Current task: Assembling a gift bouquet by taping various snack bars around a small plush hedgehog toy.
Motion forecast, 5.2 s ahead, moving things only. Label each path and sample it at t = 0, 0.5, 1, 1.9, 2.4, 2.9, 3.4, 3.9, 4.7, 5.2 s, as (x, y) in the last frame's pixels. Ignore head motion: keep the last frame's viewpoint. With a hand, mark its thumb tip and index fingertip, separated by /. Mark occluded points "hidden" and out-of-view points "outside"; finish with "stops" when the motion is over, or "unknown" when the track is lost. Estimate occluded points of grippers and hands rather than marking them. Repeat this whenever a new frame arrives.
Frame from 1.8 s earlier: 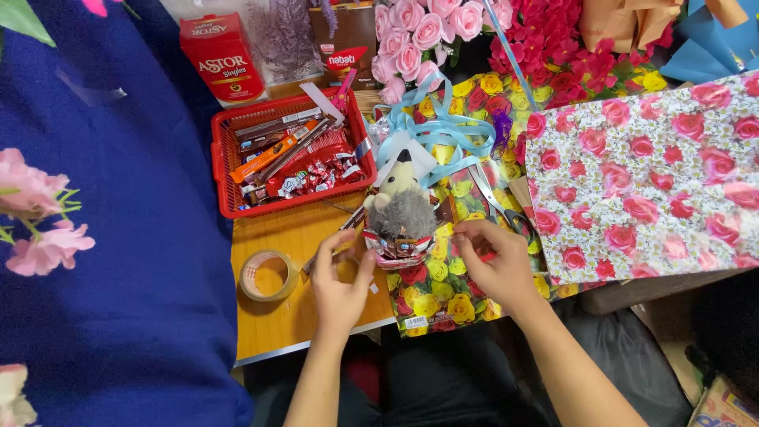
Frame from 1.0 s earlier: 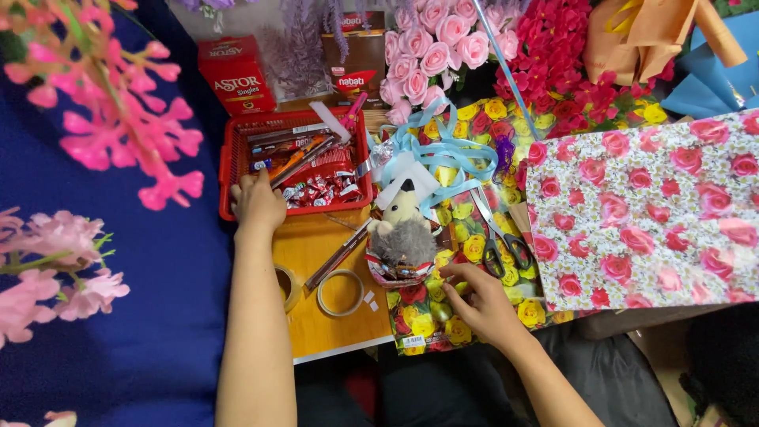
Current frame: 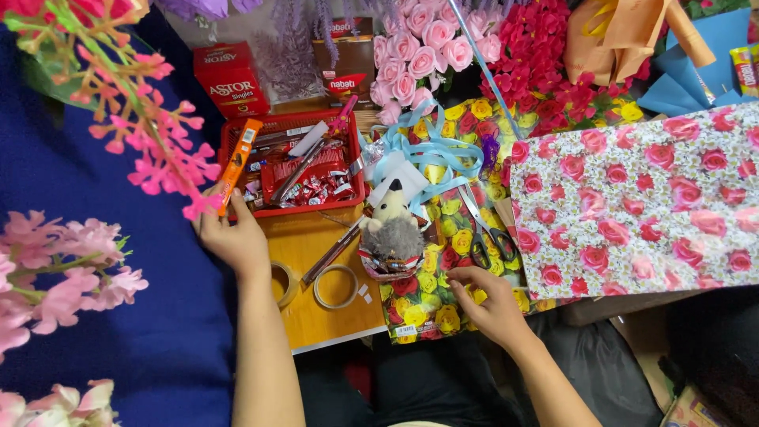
long orange snack stick: (238, 163) (288, 219) (273, 198) stops
brown wafer stick pack: hidden hidden (378, 247) (392, 253) (464, 205) (436, 204) stops
brown and silver snack bar: hidden hidden hidden hidden hidden hidden (404, 260) (398, 262) (400, 264) (421, 258)
left hand: (235, 192)/(223, 184) (280, 252)/(269, 252) (394, 283)/(351, 231) (402, 273)/(366, 226) (390, 280)/(362, 260) (403, 275)/(362, 224) (402, 281)/(362, 231) (420, 271)/(364, 227) (409, 275)/(364, 229) (414, 274)/(365, 228)
right hand: (452, 284)/(445, 275) (413, 291)/(412, 270) (402, 264)/(401, 259) (446, 250)/(445, 248) (532, 218)/(529, 221) (414, 277)/(421, 263) (410, 269)/(408, 270) (407, 271)/(406, 271) (408, 272)/(408, 273) (416, 266)/(430, 264)

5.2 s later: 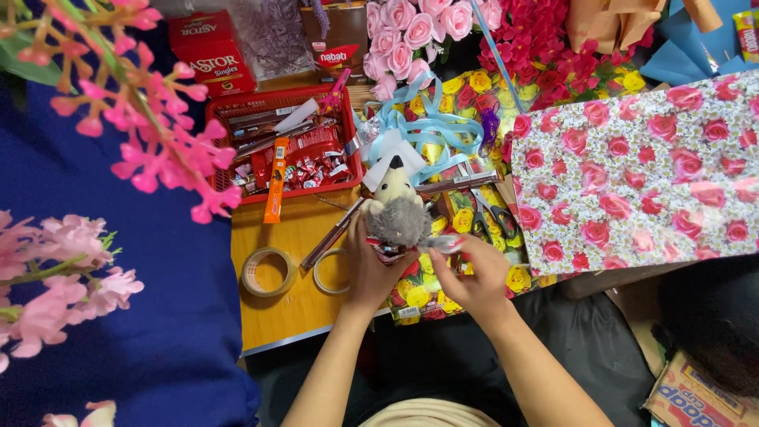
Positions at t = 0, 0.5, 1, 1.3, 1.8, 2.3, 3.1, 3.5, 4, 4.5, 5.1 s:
plush hedgehog toy: (396, 210) (394, 216) (393, 221) (392, 223) (393, 222) (393, 231) (393, 222) (397, 221) (396, 227) (407, 235) (413, 236)
brown and silver snack bar: (441, 244) (483, 195) (453, 179) stops
brown wafer stick pack with gold ends: hidden hidden hidden (408, 254) (438, 258) (434, 190) stops
brown and white snack bar: hidden hidden hidden hidden hidden hidden (414, 264) (415, 261) (490, 216) (448, 279) (448, 279)
left hand: (419, 256)/(366, 210) (417, 255)/(358, 206) (405, 271)/(340, 216) (403, 271)/(351, 219) (416, 267)/(354, 225) (411, 275)/(346, 223) (409, 272)/(365, 219) (409, 271)/(367, 217) (422, 274)/(364, 218) (412, 283)/(356, 214) (418, 287)/(361, 227)
right hand: (424, 249)/(438, 246) (515, 191)/(511, 201) (424, 266)/(424, 249) (398, 268)/(406, 259) (420, 262)/(447, 261) (454, 232)/(461, 215) (418, 264)/(415, 262) (414, 262)/(413, 258) (507, 216)/(509, 212) (419, 267)/(421, 233) (410, 253)/(405, 223)

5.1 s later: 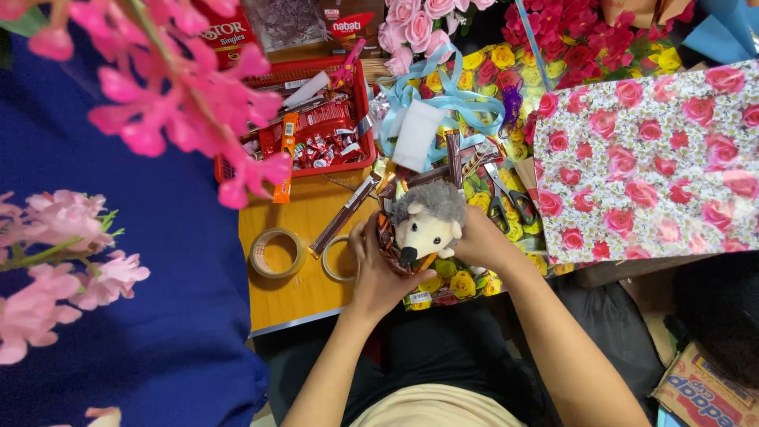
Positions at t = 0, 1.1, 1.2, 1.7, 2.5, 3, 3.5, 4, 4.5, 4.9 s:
plush hedgehog toy: (428, 221) (429, 224) (426, 227) (452, 235) (416, 224) (418, 225) (416, 231) (417, 230) (417, 222) (413, 225)
brown wafer stick pack with gold ends: hidden hidden (381, 191) (380, 190) (457, 135) (435, 183) (435, 183) hidden hidden hidden
left hand: (433, 274)/(374, 209) (435, 282)/(375, 210) (435, 279)/(376, 207) (434, 278)/(380, 203) (434, 271)/(375, 223) (416, 271)/(370, 231) (405, 280)/(382, 239) (379, 268)/(384, 240) (386, 262)/(382, 238) (413, 291)/(380, 213)
right hand: (425, 238)/(420, 206) (415, 171)/(390, 157) (388, 197)/(373, 186) (377, 200)/(358, 194) (528, 138)/(506, 121) (482, 239)/(472, 215) (447, 241)/(429, 208) (435, 266)/(431, 242) (429, 263)/(433, 239) (428, 263)/(426, 234)

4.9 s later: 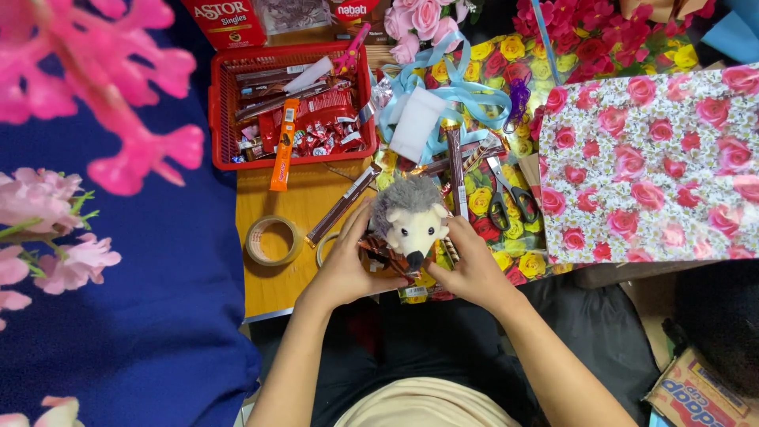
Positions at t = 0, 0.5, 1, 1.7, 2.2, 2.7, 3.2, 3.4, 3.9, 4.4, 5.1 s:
plush hedgehog toy: (410, 219) (402, 216) (411, 227) (449, 213) (432, 230) (429, 213) (430, 190) (417, 226) (422, 221) (428, 207) (427, 149)
round floral-paper container: (390, 259) (389, 260) (393, 262) (392, 256) (387, 248) (396, 258) (396, 258) (396, 258) (396, 258) (396, 258) (417, 256)
yellow snack packet: hidden hidden (454, 235) (428, 165) stops
orange-brown snack packet: (382, 253) (382, 255) (382, 256) (381, 250) (381, 250) (372, 248) (316, 214) (320, 210) (293, 206) stops
left hand: (407, 287)/(377, 206) (413, 288)/(377, 206) (412, 279)/(377, 205) (409, 277)/(393, 217) (403, 266)/(401, 261) (348, 255)/(340, 241) (311, 215)/(298, 212) (311, 210)/(303, 199) (384, 243)/(390, 189) (399, 213)/(401, 197) (425, 217)/(406, 191)
right hand: (424, 259)/(424, 229) (423, 261)/(422, 233) (450, 253)/(450, 223) (473, 229)/(469, 177) (447, 246)/(465, 212) (419, 243)/(417, 206) (420, 229)/(416, 196) (404, 248)/(401, 211) (408, 244)/(409, 209) (412, 232)/(418, 187) (410, 201)/(413, 146)

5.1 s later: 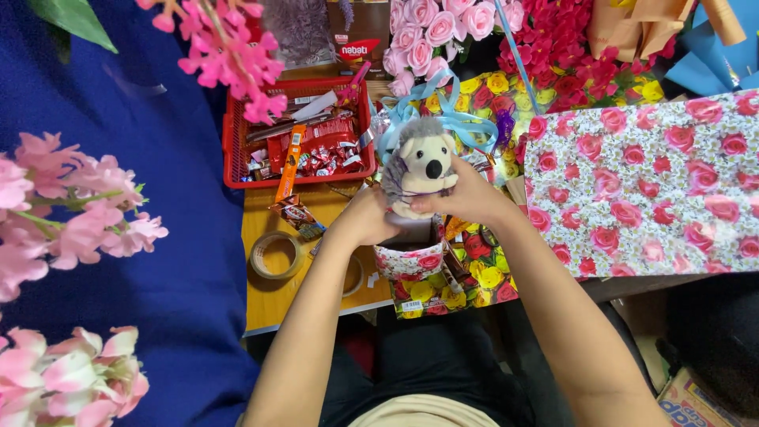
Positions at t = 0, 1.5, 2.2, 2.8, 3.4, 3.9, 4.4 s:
plush hedgehog toy: (421, 166) (409, 210) (408, 214) (399, 225) (404, 224) stops
round floral-paper container: (410, 255) (396, 266) stops
left hand: (419, 228)/(402, 206) (387, 237)/(381, 237) (389, 237)/(384, 230) (387, 239)/(386, 226) (390, 238)/(389, 224) (390, 238)/(391, 223) (380, 238)/(390, 224)
right hand: (405, 212)/(408, 164) (391, 247)/(393, 220) (404, 238)/(390, 201) (393, 240)/(388, 214) (404, 247)/(401, 220) (428, 229)/(413, 197) (408, 182)/(405, 183)

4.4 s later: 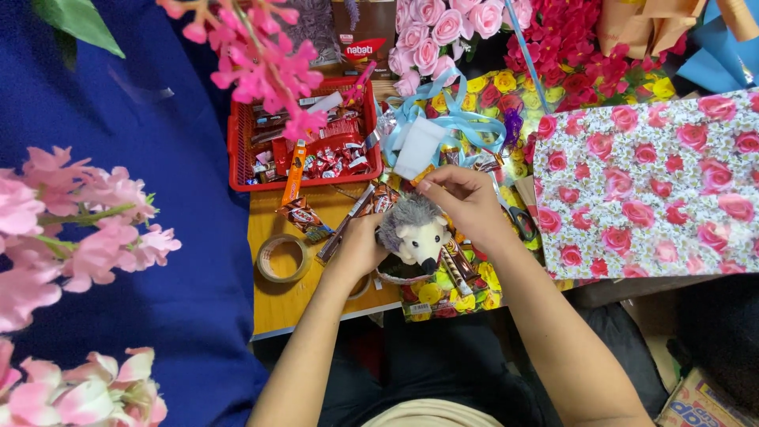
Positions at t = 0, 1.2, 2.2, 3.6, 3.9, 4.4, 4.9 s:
left hand: (389, 241)/(399, 227) (389, 241)/(397, 229) (393, 249)/(396, 231) (388, 247)/(398, 230) (387, 249)/(392, 205) (321, 227)/(268, 200) (333, 225)/(279, 199)
right hand: (420, 186)/(417, 186) (412, 197)/(408, 198) (436, 264)/(420, 205) (404, 252)/(408, 217) (404, 259)/(411, 215) (423, 278)/(441, 199) (488, 238)/(478, 211)

